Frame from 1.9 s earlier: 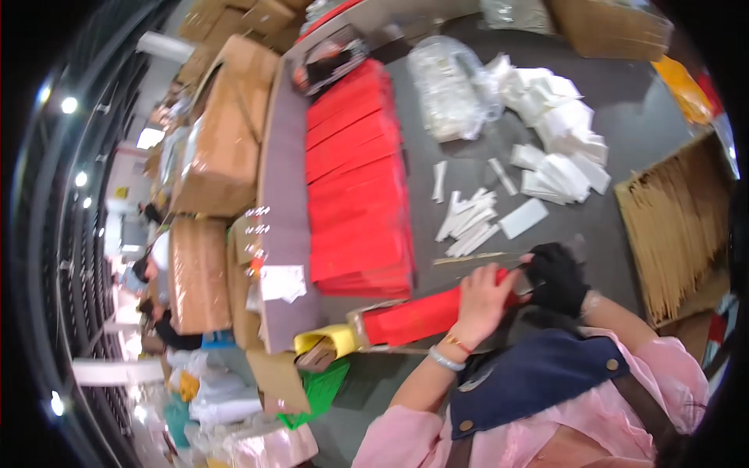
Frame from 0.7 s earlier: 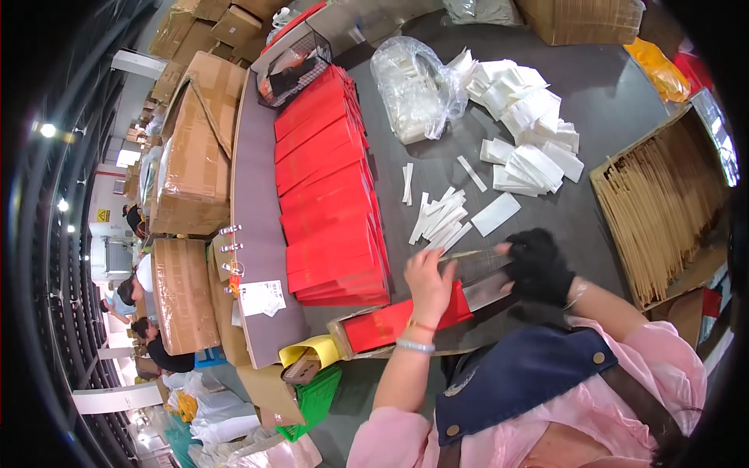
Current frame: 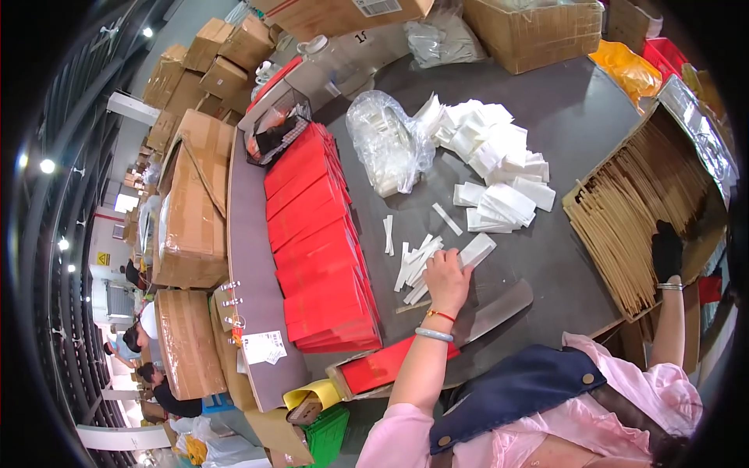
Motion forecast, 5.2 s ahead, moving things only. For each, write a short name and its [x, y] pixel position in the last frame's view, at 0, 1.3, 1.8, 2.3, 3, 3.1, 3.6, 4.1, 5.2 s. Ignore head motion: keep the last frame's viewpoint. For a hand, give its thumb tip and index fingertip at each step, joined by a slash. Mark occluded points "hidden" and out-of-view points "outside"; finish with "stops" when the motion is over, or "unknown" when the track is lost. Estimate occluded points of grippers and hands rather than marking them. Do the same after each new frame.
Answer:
flat metal guide blade: [495, 312] [495, 312] [518, 282] [518, 304] [498, 313] stops
red paper sleeve: [392, 362] [411, 354] [324, 301] stops
stack of white napkins: [502, 207] [502, 207] [502, 207] [502, 207] [497, 208] [493, 210] [473, 264] [476, 270] [476, 270]
folded white napkin: hidden hidden hidden hidden hidden hidden hidden [480, 252] [488, 317]
left hand: [467, 264]/[458, 258] [476, 336]/[465, 303] [372, 308]/[374, 296] [459, 330]/[420, 315] [432, 303]/[417, 288] [422, 293]/[413, 285] [418, 300]/[416, 296] [469, 264]/[465, 250] [463, 351]/[449, 321]
right hand: [658, 234]/[660, 225] [476, 331]/[475, 319] [522, 303]/[524, 268] [519, 324]/[513, 289] [507, 239]/[515, 191] [507, 235]/[509, 189] [504, 279]/[489, 259] [656, 231]/[659, 217] [536, 298]/[528, 292]

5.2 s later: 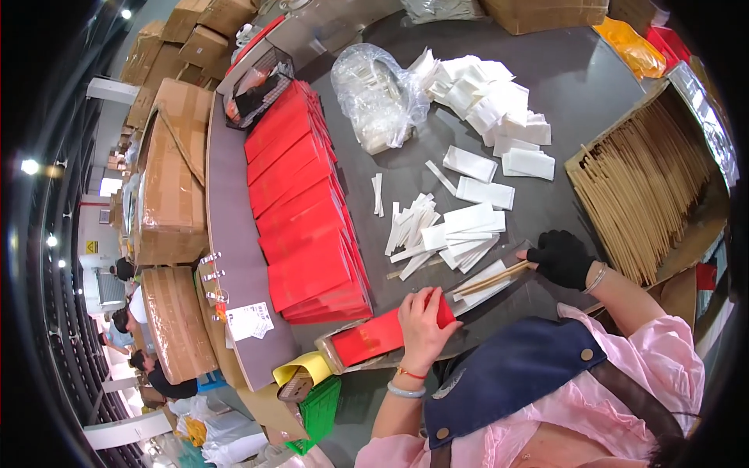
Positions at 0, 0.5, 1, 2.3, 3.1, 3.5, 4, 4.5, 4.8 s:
flat metal guide blade: [494, 281] [518, 251] [511, 259] [491, 280] [491, 280] [491, 280] [502, 268] [509, 263] [502, 279]
red paper sleeve: [392, 331] [401, 323] [307, 275] [307, 275] [307, 275] [307, 275] [307, 275] hidden hidden
red paper sleeve: hidden hidden [388, 332] [388, 332] [388, 332] [393, 332] [402, 328] [304, 275] [304, 275]
pair of wooden chopsticks: hidden hidden hidden hidden [550, 214] [478, 287] hidden hidden hidden
white wrapped toothpick: hidden hidden [407, 255] [446, 225] hidden hidden hidden hidden hidden
left hand: [456, 322]/[439, 291] [468, 301]/[463, 268] [418, 300]/[391, 280] [433, 238]/[430, 235] [471, 291]/[466, 280] [469, 316]/[453, 284] [464, 306]/[472, 285] [443, 303]/[403, 281] [447, 305]/[404, 287]
right hand: [531, 267]/[523, 260] [475, 309]/[471, 284] [517, 281]/[516, 244] [656, 208]/[656, 195] [596, 227]/[591, 221] [506, 281]/[500, 271] [491, 296]/[485, 257] [515, 286]/[515, 248] [507, 302]/[502, 265]

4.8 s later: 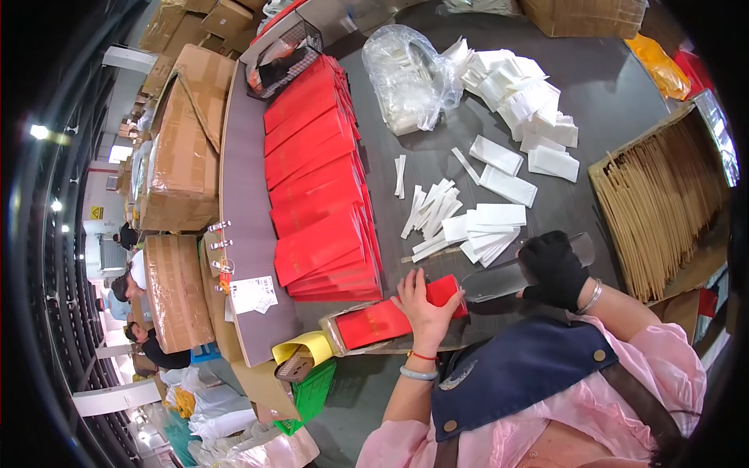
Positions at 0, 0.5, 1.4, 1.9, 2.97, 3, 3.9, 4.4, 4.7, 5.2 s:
flat metal guide blade: [520, 274] [506, 273] [506, 273] [506, 273] [506, 273] [506, 273] [529, 265] [485, 291] [491, 289] [521, 274]
red paper sleeve: [396, 315] [396, 315] [396, 315] [396, 315] [405, 315] [406, 315] [319, 245] stops
folded white napkin: hidden hidden [498, 219] [514, 253] [486, 282] [485, 281] hidden hidden hidden hidden
pair of wooden chopsticks: hidden hidden hidden [688, 180] [508, 269] [507, 268] hidden hidden hidden hidden
left hand: [462, 293]/[421, 270] [423, 248]/[420, 241] [484, 228]/[482, 225] [495, 267]/[492, 264] [484, 304]/[473, 268] [483, 304]/[472, 268] [463, 293]/[424, 270] [453, 286]/[423, 262] [461, 280]/[433, 258] [468, 294]/[430, 270]
right hand: [523, 297]/[523, 259] [567, 245]/[570, 216] [665, 236]/[669, 234] [691, 227]/[697, 212] [537, 258]/[536, 255] [541, 254]/[542, 252] [534, 285]/[537, 247] [487, 305]/[481, 274] [500, 306]/[494, 263] [556, 286]/[550, 253]

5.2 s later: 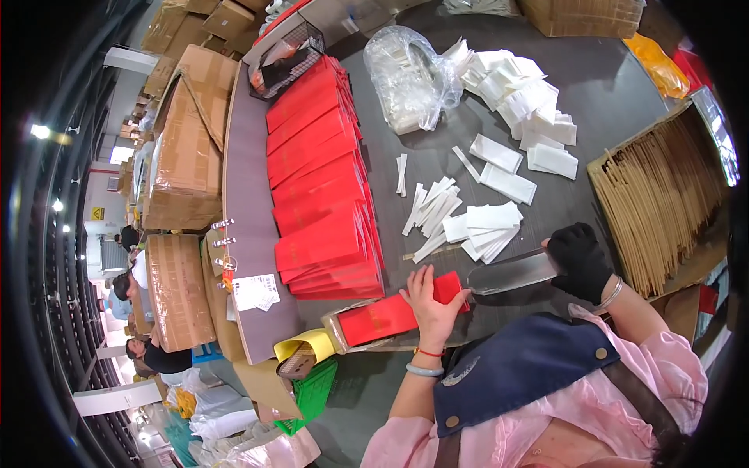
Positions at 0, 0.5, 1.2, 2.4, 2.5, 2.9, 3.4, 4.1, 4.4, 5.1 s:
flat metal guide blade: [521, 271] [496, 278] [506, 275] [506, 275] [506, 275] [520, 258] [528, 256] [488, 282] [505, 270] [505, 270]
red paper sleeve: [400, 311] [400, 315] [400, 315] [408, 311] [409, 308] [417, 307] [318, 243] stops
folded white napkin: hidden hidden [489, 216] [490, 281] [491, 277] hidden hidden hidden hidden hidden
left hand: [468, 292]/[430, 268] [434, 266]/[423, 252] [471, 220]/[468, 219] [484, 306]/[475, 271] [485, 300]/[475, 265] [481, 290]/[485, 263] [426, 278]/[407, 260] [436, 265]/[422, 250] [425, 257]/[417, 256] [476, 235]/[467, 220]
right hand: [555, 283]/[549, 250] [521, 286]/[514, 244] [670, 230]/[674, 220] [524, 271]/[521, 265] [527, 264]/[524, 258] [504, 285]/[508, 254] [538, 275]/[544, 237] [497, 294]/[497, 257] [629, 217]/[636, 196] [663, 231]/[666, 219]

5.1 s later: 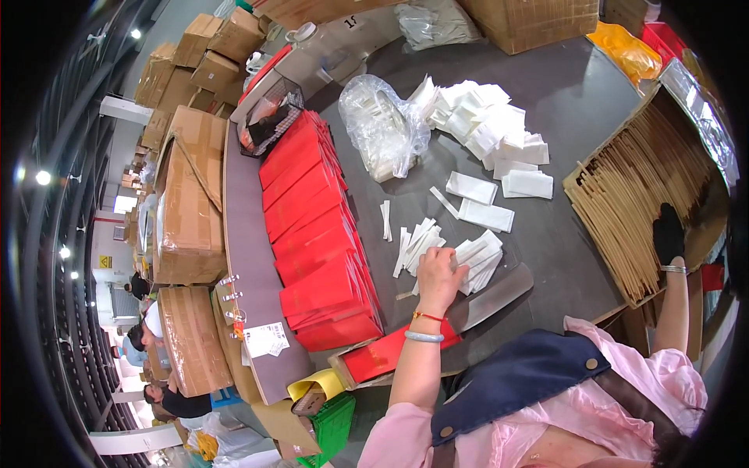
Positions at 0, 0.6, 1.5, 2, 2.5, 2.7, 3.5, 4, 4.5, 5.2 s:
flat metal guide blade: [497, 297] [497, 297] [497, 297] [515, 271] [515, 285] [507, 295] [499, 290] stops
red paper sleeve: [394, 351] [394, 351] [408, 346] [353, 318] [337, 334] stops
red paper sleeve: hidden hidden hidden [411, 341] [398, 345] stops
folded white napkin: [470, 252] [488, 305] [485, 300] hidden hidden hidden hidden hidden hidden hidden
pair of wooden chopsticks: hidden [645, 171] [496, 291] hidden hidden hidden hidden hidden hidden hidden
left hand: [464, 268]/[453, 255] [478, 314]/[469, 306] [478, 330]/[466, 298] [408, 317]/[410, 307] [456, 317]/[420, 302] [458, 316]/[421, 300] [433, 275]/[427, 274] [426, 282]/[420, 279] [422, 294]/[415, 290] [425, 299]/[418, 293]
right hand: [657, 224]/[658, 211] [653, 222]/[651, 219] [519, 287]/[516, 278] [527, 293]/[525, 257] [522, 304]/[517, 270] [516, 313]/[513, 281] [496, 269]/[483, 246] [495, 256]/[482, 231] [495, 233]/[485, 219] [502, 224]/[489, 216]

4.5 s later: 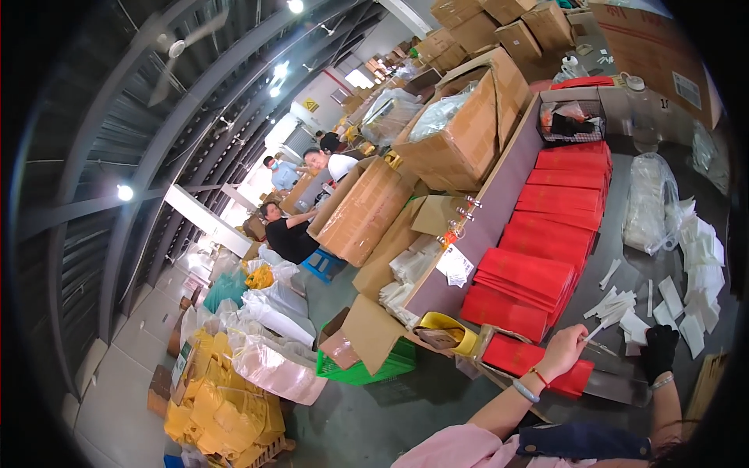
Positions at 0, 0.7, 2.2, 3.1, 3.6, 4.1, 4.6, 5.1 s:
folded white napkin: hidden hidden hidden hidden hidden [640, 358] [638, 361] [610, 390]
white wrapped toothpick: [594, 332] [596, 336] [597, 340] [602, 343] [604, 355] [621, 353] [616, 370] [611, 386]
left hand: [584, 343]/[583, 335] [584, 348]/[585, 339] [585, 352]/[587, 342] [588, 354]/[588, 348] [588, 361]/[586, 359] [606, 358]/[604, 357] [620, 366]/[621, 358] [594, 391]/[601, 381]
right hand: [644, 351]/[649, 335] [657, 347]/[658, 333] [639, 368]/[650, 342] [643, 361]/[653, 339] [640, 368]/[650, 344] [679, 387]/[694, 369] [686, 304]/[692, 289] [677, 304]/[675, 295]

